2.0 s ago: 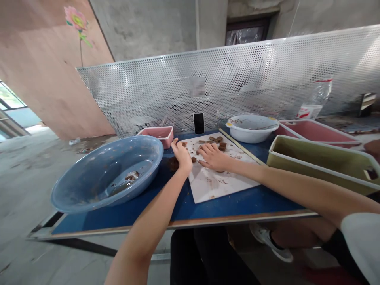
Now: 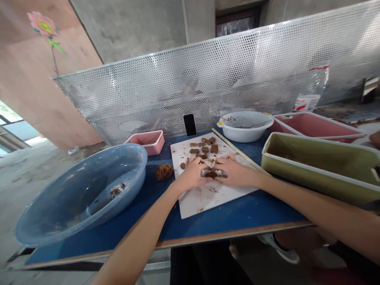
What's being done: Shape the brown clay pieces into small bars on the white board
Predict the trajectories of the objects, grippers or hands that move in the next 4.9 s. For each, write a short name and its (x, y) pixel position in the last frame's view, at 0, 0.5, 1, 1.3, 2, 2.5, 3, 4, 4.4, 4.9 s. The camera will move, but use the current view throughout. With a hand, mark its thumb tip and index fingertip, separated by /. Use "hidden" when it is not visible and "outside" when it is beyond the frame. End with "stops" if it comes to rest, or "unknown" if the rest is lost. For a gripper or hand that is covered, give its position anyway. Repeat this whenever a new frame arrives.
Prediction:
left hand: (216, 179)/(208, 174) (214, 180)/(208, 178) (216, 180)/(210, 175) (214, 180)/(209, 178) (193, 154)/(198, 153) (190, 154)/(194, 151) (188, 153)/(188, 145) (190, 154)/(192, 149) stops

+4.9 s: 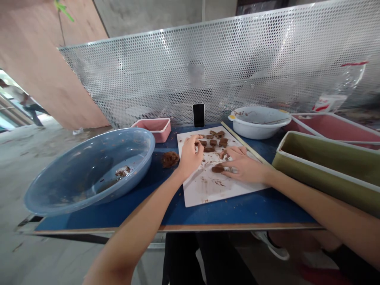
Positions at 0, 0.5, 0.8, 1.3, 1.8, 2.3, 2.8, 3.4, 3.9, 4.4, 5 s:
left hand: (198, 145)/(203, 140) (199, 146)/(204, 140) (200, 146)/(204, 141) (199, 146)/(204, 141) (199, 146)/(204, 141) (200, 146)/(205, 143) (201, 148)/(206, 145) (220, 172)/(214, 167) (219, 174)/(214, 171) (221, 175)/(213, 170) (221, 170)/(213, 167)
right hand: (220, 171)/(217, 171) (222, 175)/(219, 177) (222, 173)/(217, 173) (220, 175)/(212, 173) (221, 171)/(214, 167) (222, 175)/(219, 179) (221, 177)/(218, 180) (219, 170)/(218, 169) (218, 170)/(217, 170) (221, 171)/(221, 169) (224, 170)/(221, 168)

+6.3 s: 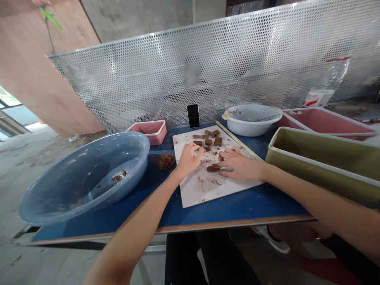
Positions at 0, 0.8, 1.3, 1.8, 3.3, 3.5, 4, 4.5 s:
left hand: (201, 149)/(205, 156) (203, 150)/(207, 156) (201, 148)/(206, 155) (200, 148)/(205, 154) (199, 169)/(203, 169) (203, 177)/(206, 175) (204, 180)/(206, 181) (211, 172)/(211, 167)
right hand: (217, 173)/(216, 173) (207, 171)/(209, 170) (213, 172)/(215, 168) (213, 172)/(216, 168) (225, 177)/(221, 171) (227, 182)/(218, 173) (227, 185)/(219, 176) (218, 168)/(216, 165)

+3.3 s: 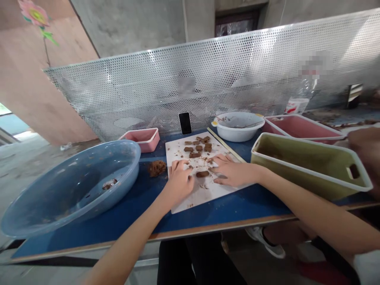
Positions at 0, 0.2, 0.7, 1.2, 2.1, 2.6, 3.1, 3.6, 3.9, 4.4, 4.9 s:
left hand: (189, 175)/(193, 174) (193, 182)/(196, 181) (194, 185)/(196, 186) (201, 177)/(201, 172) (203, 176)/(201, 175) (193, 168)/(194, 165) (183, 165)/(186, 163) (183, 165)/(187, 165) (184, 166)/(188, 165) stops
right hand: (214, 182)/(211, 176) (215, 186)/(208, 179) (216, 190)/(209, 181) (207, 173)/(206, 170) (204, 176)/(204, 174) (207, 177)/(201, 171) (210, 184)/(201, 178) (207, 187)/(197, 177) (204, 186)/(197, 178) (210, 182)/(203, 180) (209, 180)/(197, 172)

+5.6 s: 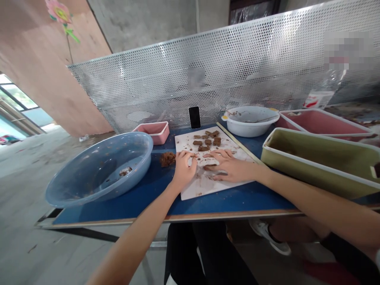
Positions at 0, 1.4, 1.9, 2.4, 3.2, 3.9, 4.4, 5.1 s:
left hand: (193, 158)/(197, 159) (209, 170)/(206, 166) (209, 170)/(207, 166) (207, 165)/(205, 160) (201, 162)/(202, 160) (199, 161)/(201, 160) stops
right hand: (212, 178)/(203, 171) (211, 169)/(210, 166) (213, 168)/(215, 166) (219, 169)/(215, 166) (219, 171)/(214, 168) (218, 172)/(211, 171) (218, 171)/(212, 170) (218, 175)/(214, 174)

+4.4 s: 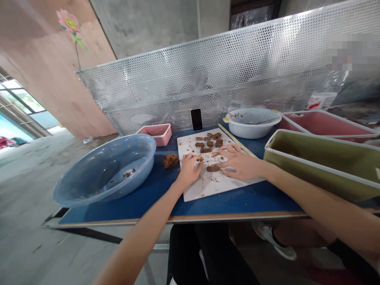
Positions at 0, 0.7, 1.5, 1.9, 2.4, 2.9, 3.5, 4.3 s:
right hand: (221, 173)/(214, 172) (221, 176)/(217, 175) (218, 172)/(212, 170) (212, 170)/(215, 170) (209, 169)/(213, 169) (215, 172)/(210, 172) (212, 171)/(207, 165) (206, 170)/(208, 170)

